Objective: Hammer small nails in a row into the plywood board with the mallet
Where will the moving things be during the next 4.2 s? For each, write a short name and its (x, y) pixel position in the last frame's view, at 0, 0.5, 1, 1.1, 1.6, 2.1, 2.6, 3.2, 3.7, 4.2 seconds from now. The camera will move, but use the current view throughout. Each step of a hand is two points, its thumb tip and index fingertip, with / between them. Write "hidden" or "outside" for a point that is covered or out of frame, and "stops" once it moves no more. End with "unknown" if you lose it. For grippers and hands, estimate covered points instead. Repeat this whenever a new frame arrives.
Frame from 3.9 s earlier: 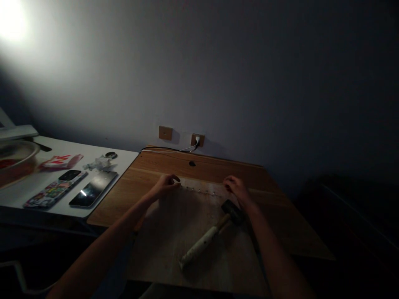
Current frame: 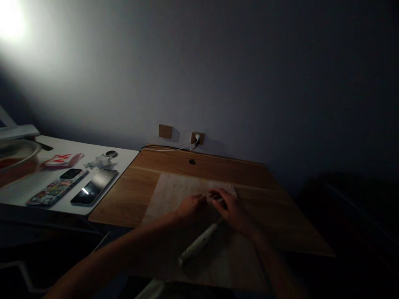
black mallet with pale handle: (214, 226) (214, 226) (214, 226) (214, 226) (214, 226) (214, 226) (214, 226) (222, 230) (243, 243) (246, 231)
plywood board: (196, 226) (196, 226) (174, 220) (164, 216) (155, 210) (191, 221) (203, 228) stops
right hand: (213, 200)/(208, 194) (252, 237)/(249, 228) (224, 229)/(224, 222) (214, 226)/(213, 219) (201, 223)/(200, 215) (238, 230)/(237, 221) (243, 239)/(240, 229) (208, 240)/(208, 231) (242, 251)/(247, 233) (244, 240)/(245, 220)

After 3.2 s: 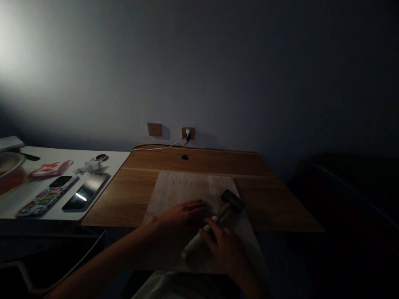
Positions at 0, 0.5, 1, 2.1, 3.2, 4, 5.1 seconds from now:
black mallet with pale handle: (216, 219) (236, 229) (239, 218) (237, 218) (237, 218) (243, 217) (243, 217)
left hand: (200, 226)/(210, 212) (207, 221)/(212, 219) (208, 218)/(213, 217) (204, 202)/(209, 204) (207, 207)/(209, 210) (218, 184)/(222, 182) (219, 187)/(224, 183)
right hand: (202, 230)/(203, 222) (234, 237)/(240, 219) (237, 226)/(238, 208) (233, 222)/(234, 211) (233, 221)/(232, 212) (238, 218)/(240, 212) (238, 218)/(241, 211)

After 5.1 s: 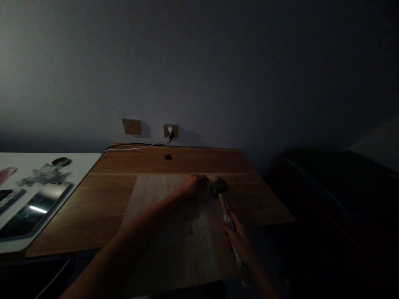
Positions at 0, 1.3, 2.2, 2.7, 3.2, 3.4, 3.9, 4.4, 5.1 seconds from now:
black mallet with pale handle: (228, 218) (222, 206) (241, 198) (221, 208) (225, 212) (225, 212) (224, 213) (225, 213) (212, 206)
left hand: (203, 188)/(208, 183) (204, 187)/(208, 180) (204, 189)/(208, 180) (204, 188)/(208, 180) (195, 202)/(204, 205) (196, 214)/(196, 220) (193, 196)/(200, 194) (194, 186)/(199, 185) (194, 187)/(199, 178)
right hand: (223, 220)/(225, 211) (216, 204)/(215, 206) (237, 198)/(232, 199) (217, 206)/(215, 208) (220, 209)/(218, 211) (220, 209)/(219, 208) (220, 208)/(217, 211) (220, 208)/(217, 211) (208, 204)/(208, 211)

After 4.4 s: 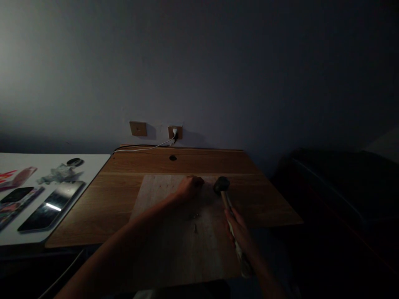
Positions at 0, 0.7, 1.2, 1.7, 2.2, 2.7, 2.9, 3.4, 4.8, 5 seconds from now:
black mallet with pale handle: (229, 213) (216, 206) (221, 207) (231, 217) (231, 218) (230, 217) (225, 213) (211, 205) (225, 221) (225, 220)
left hand: (198, 186)/(203, 185) (198, 187)/(203, 178) (197, 188)/(203, 180) (198, 214)/(200, 218) (190, 187)/(196, 185) (191, 187)/(195, 185) (191, 186)/(196, 183) (191, 187)/(196, 179) (182, 185)/(188, 183) (183, 185)/(188, 183)
right hand: (224, 208)/(222, 211) (212, 204)/(212, 210) (217, 204)/(217, 209) (226, 215)/(225, 215) (227, 214)/(225, 217) (227, 215)/(225, 216) (221, 211)/(220, 214) (205, 203)/(206, 211) (222, 217)/(220, 215) (221, 218)/(219, 216)

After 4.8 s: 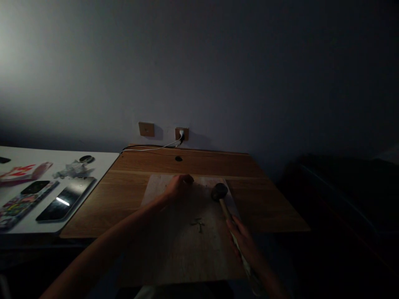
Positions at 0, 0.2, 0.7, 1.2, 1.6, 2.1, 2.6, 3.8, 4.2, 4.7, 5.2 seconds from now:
black mallet with pale handle: (230, 223) (231, 222) (225, 217) (209, 205) (215, 212) (221, 226) (220, 225) (212, 212) (200, 203) (215, 214) (226, 225)
right hand: (227, 219)/(225, 217) (227, 219)/(224, 218) (221, 214)/(220, 221) (203, 203)/(205, 211) (210, 210)/(211, 218) (217, 219)/(214, 219) (216, 219)/(214, 219) (207, 210)/(207, 216) (195, 201)/(196, 207) (211, 212)/(210, 217) (222, 222)/(221, 219)

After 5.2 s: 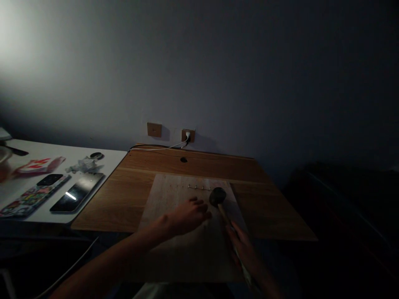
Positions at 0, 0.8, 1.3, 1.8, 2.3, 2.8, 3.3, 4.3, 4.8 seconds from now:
black mallet with pale handle: (229, 228) (215, 216) (199, 206) (222, 222) (228, 228) (228, 228) (228, 228) (192, 204) (209, 209)
left hand: (203, 216)/(207, 217) (179, 187)/(183, 185) (181, 188)/(184, 180) (180, 188)/(185, 181) (197, 225)/(201, 224) (173, 186)/(179, 183) (175, 186)/(182, 183) (175, 187)/(178, 179) (178, 190)/(182, 183)
right hand: (226, 224)/(224, 221) (211, 214)/(209, 217) (193, 202)/(195, 210) (219, 221)/(218, 219) (225, 225)/(224, 221) (226, 225)/(224, 222) (226, 225)/(225, 221) (187, 200)/(188, 208) (205, 207)/(205, 214)

